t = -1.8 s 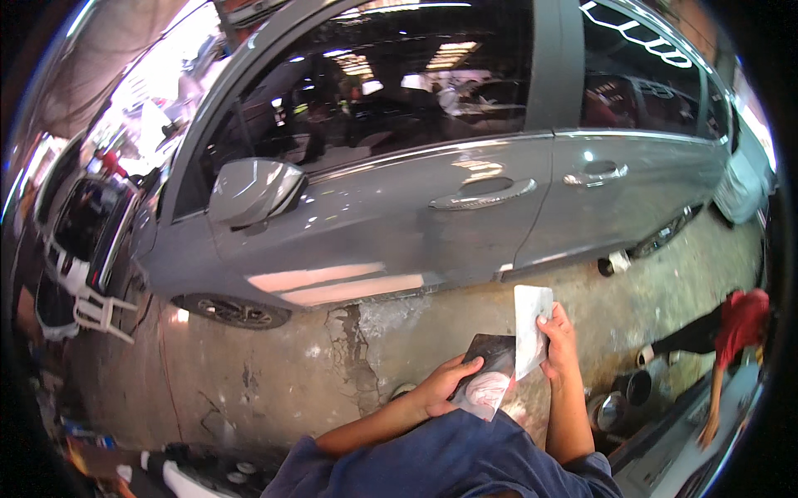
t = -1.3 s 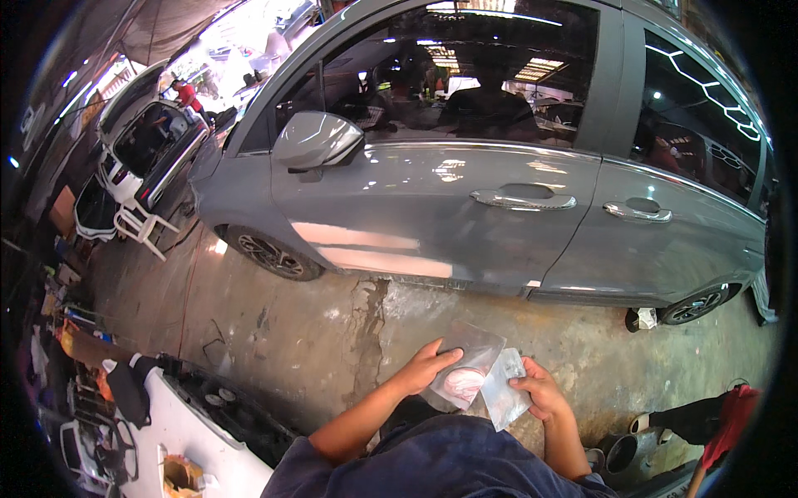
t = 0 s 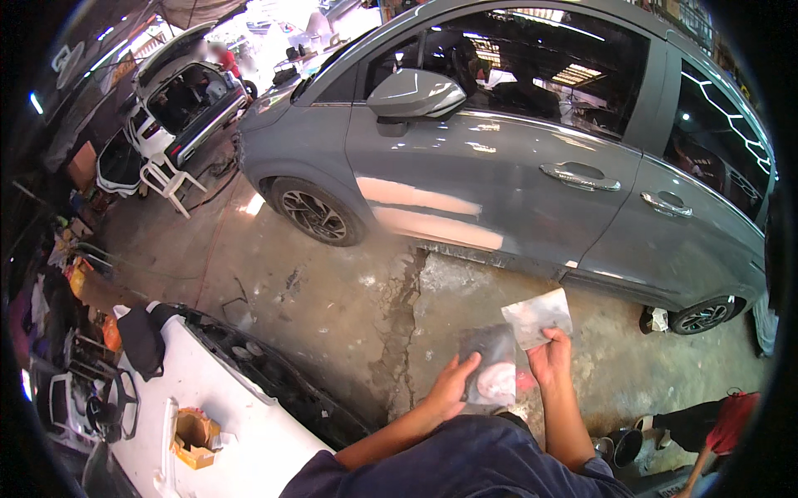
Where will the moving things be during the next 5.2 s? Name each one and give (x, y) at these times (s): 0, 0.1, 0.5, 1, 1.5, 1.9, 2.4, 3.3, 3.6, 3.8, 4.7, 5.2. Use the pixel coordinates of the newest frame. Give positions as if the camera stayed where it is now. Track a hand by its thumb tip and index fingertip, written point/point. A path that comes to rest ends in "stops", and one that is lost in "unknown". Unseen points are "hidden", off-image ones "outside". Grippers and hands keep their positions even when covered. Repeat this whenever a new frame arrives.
metal spreader with pink body filler: (487, 364) (504, 370) (547, 382) (523, 384) (500, 393) (504, 385) (516, 383) (521, 385) (521, 385) (532, 387) (564, 352) (568, 369)
thin plain metal spreader: (537, 319) (530, 313) (555, 329) (539, 333) (517, 338) (524, 332) (538, 332) (543, 336) (542, 333) (552, 330) (608, 383) (616, 366)
left hand: (474, 353)/(479, 347) (493, 362)/(498, 356) (539, 373)/(541, 367) (519, 381)/(517, 371) (495, 392)/(496, 379) (494, 386)/(494, 373) (509, 378)/(507, 366) (513, 379)/(512, 370) (512, 378)/(511, 368) (527, 380)/(524, 368) (554, 342)/(554, 337) (563, 357)/(561, 350)
right hand: (545, 332)/(537, 312) (542, 328)/(529, 311) (564, 344)/(544, 334) (719, 389)/(693, 391) unknown

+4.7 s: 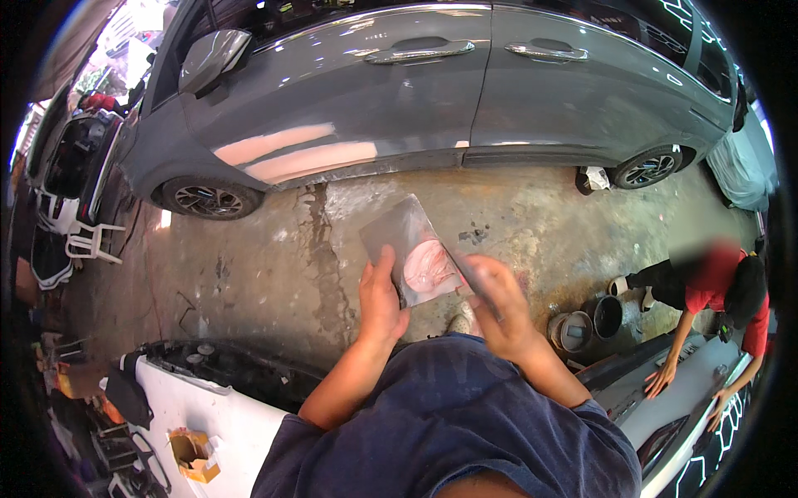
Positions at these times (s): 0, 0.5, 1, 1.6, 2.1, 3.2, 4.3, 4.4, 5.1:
metal spreader with pink body filler: (410, 251) (422, 270) (419, 272) (395, 256) (391, 277) (392, 262) (372, 251) (374, 254) (384, 276)
thin plain metal spreader: (471, 280) (502, 248) (457, 293) (466, 303) (472, 262) (448, 309) (450, 310) (454, 309) (461, 256)
left hand: (383, 245)/(397, 236) (400, 259)/(408, 249) (412, 263)/(414, 266) (380, 251)/(385, 240) (367, 275)/(367, 259) (380, 263)/(383, 246) (367, 269)/(369, 252) (365, 267)/(366, 250) (363, 271)/(362, 255)
right hand: (469, 303)/(472, 269) (508, 278)/(488, 249) (463, 323)/(438, 311) (470, 340)/(453, 318) (479, 291)/(453, 279) (453, 342)/(426, 313) (460, 342)/(435, 333) (463, 339)/(441, 328) (471, 289)/(435, 283)

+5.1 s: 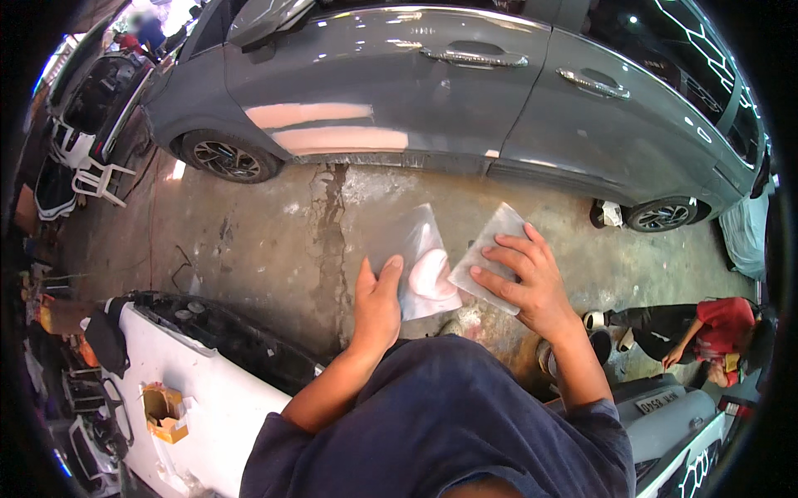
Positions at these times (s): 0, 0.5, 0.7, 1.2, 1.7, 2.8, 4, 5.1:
metal spreader with pink body filler: (415, 263) (412, 250) (403, 243) (410, 265) (433, 267) (418, 257) (415, 262) (426, 240)
thin plain metal spreader: (496, 258) (453, 308) (473, 301) (472, 284) (470, 283) (481, 279) (488, 276) (484, 271)
left hand: (397, 254)/(397, 238) (404, 256)/(403, 243) (397, 252)/(395, 237) (401, 263)/(403, 248) (428, 270)/(429, 254) (415, 261)/(416, 241) (403, 259)/(405, 242) (410, 239)/(411, 228)
right hand: (498, 292)/(468, 279) (463, 342)/(434, 335) (473, 334)/(455, 311) (477, 316)/(451, 308) (481, 317)/(456, 306) (497, 314)/(468, 300) (499, 304)/(474, 291) (472, 298)/(464, 255)

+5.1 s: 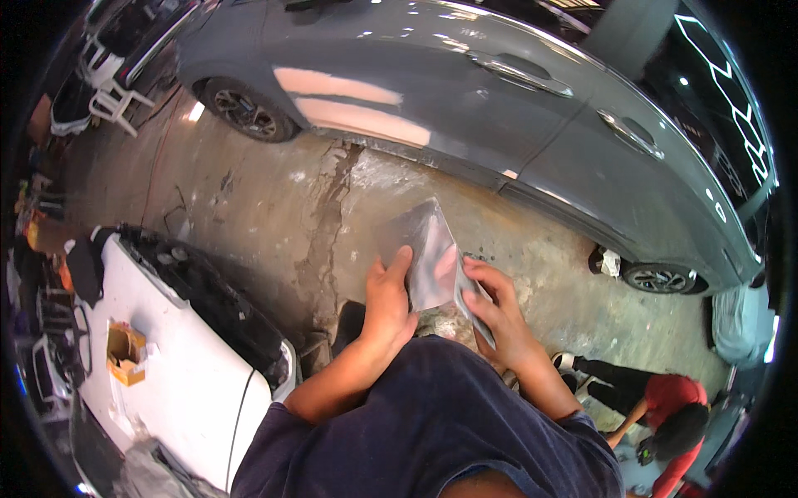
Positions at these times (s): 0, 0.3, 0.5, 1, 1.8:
metal spreader with pink body filler: (423, 254) (353, 209) (327, 210) (259, 205) (325, 241)
thin plain metal spreader: (474, 303) (441, 220) (380, 167) (244, 184) (307, 245)
left hand: (406, 249)/(411, 236) (328, 205)/(340, 198) (304, 198)/(318, 198) (242, 211)/(256, 206) (319, 249)/(325, 247)
right hand: (455, 326)/(459, 282) (443, 241)/(442, 207) (401, 150)/(385, 150) (259, 150)/(261, 179) (370, 148)/(361, 144)

